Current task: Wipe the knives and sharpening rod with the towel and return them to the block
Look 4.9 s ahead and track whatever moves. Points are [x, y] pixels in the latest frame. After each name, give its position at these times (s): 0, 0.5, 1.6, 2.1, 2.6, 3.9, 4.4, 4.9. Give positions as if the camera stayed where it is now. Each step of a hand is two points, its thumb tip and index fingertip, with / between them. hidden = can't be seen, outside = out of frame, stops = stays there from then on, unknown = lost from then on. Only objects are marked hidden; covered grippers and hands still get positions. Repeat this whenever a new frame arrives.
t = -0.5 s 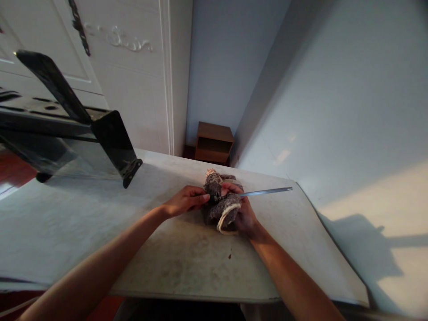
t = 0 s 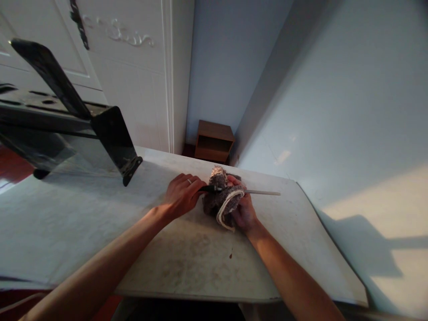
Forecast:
black-handled sharpening rod: [231, 190] [211, 181] [206, 153] [231, 168] [231, 164] [244, 174] stops
brown fluffy towel: [221, 198] [231, 193] [235, 193] [228, 199] [229, 198] [226, 190] stops
left hand: [205, 189]/[205, 189] [187, 176]/[188, 178] [202, 178]/[198, 178] [212, 197]/[213, 186] [214, 201]/[213, 184] [226, 207]/[220, 198] [222, 201]/[218, 201] [220, 202]/[217, 197]
right hand: [228, 193]/[230, 178] [244, 182]/[240, 172] [247, 181]/[244, 176] [224, 190]/[223, 188] [221, 200]/[217, 197] [233, 182]/[230, 185] [234, 183]/[229, 181] [239, 180]/[229, 179]

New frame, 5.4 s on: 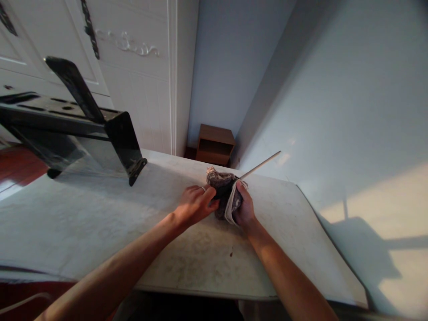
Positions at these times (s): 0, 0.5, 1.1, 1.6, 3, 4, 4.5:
black-handled sharpening rod: [242, 177] [243, 176] [244, 176] [244, 176] [236, 174] [210, 171] [209, 171]
brown fluffy towel: [225, 194] [226, 196] [223, 196] [224, 197] [228, 199] [235, 194] [235, 198]
left hand: [214, 199]/[211, 199] [218, 198]/[213, 198] [211, 199]/[214, 192] [216, 198]/[214, 200] [208, 201]/[210, 203] [176, 161]/[176, 167] [183, 163]/[182, 160]
right hand: [237, 181]/[227, 181] [237, 182]/[227, 181] [232, 186]/[228, 183] [233, 187]/[229, 184] [237, 184]/[230, 181] [248, 180]/[243, 177] [246, 183]/[242, 178]

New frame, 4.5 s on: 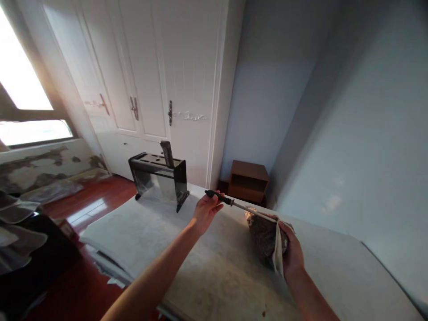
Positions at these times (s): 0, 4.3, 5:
black-handled sharpening rod: [239, 206] [157, 153] [157, 153]
left hand: [219, 197]/[218, 194] [192, 170]/[196, 172] [289, 286]/[290, 263]

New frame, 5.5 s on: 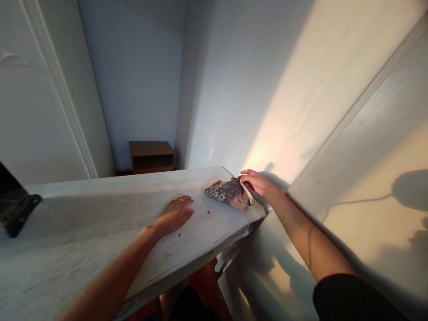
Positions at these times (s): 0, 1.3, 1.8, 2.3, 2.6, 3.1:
brown fluffy towel: [231, 193] [238, 205] [229, 218] stops
left hand: [192, 210]/[194, 202] [190, 212]/[192, 208] [188, 212]/[192, 210] [141, 214]/[147, 210] outside/[21, 238] unknown
right hand: [241, 181]/[240, 173] [227, 186]/[231, 190] [208, 185]/[208, 187] [153, 198]/[151, 198] [114, 206]/[112, 206] [2, 202]/[11, 171]

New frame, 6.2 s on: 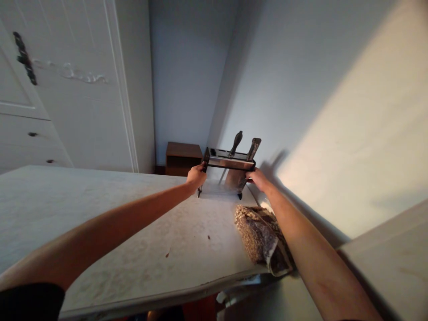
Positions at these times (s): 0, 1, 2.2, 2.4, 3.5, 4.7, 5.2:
black-handled sharpening rod: [234, 148] [243, 150] stops
left hand: [205, 176]/[207, 164] [167, 187]/[159, 200] [134, 185]/[121, 198] [141, 184]/[128, 198] [147, 200]/[146, 208] [142, 208]/[140, 217] [140, 204]/[138, 212]
right hand: [246, 176]/[246, 172] [246, 181]/[249, 185] [178, 181]/[176, 200] [175, 181]/[172, 199] [162, 193]/[156, 197] [152, 199]/[148, 203] [149, 200]/[145, 203]

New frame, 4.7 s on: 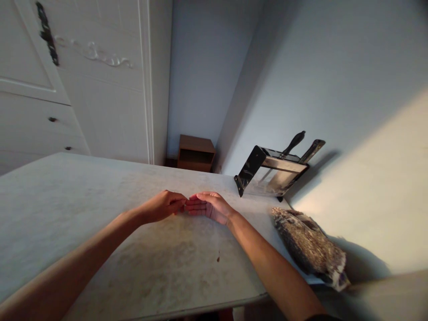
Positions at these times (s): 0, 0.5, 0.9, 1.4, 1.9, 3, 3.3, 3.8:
left hand: [184, 204]/[181, 213] [180, 199]/[176, 207] [182, 198]/[182, 205] [182, 196]/[184, 200] [182, 198]/[184, 202] [180, 195]/[181, 200] [178, 194]/[179, 197] [178, 189]/[178, 192]

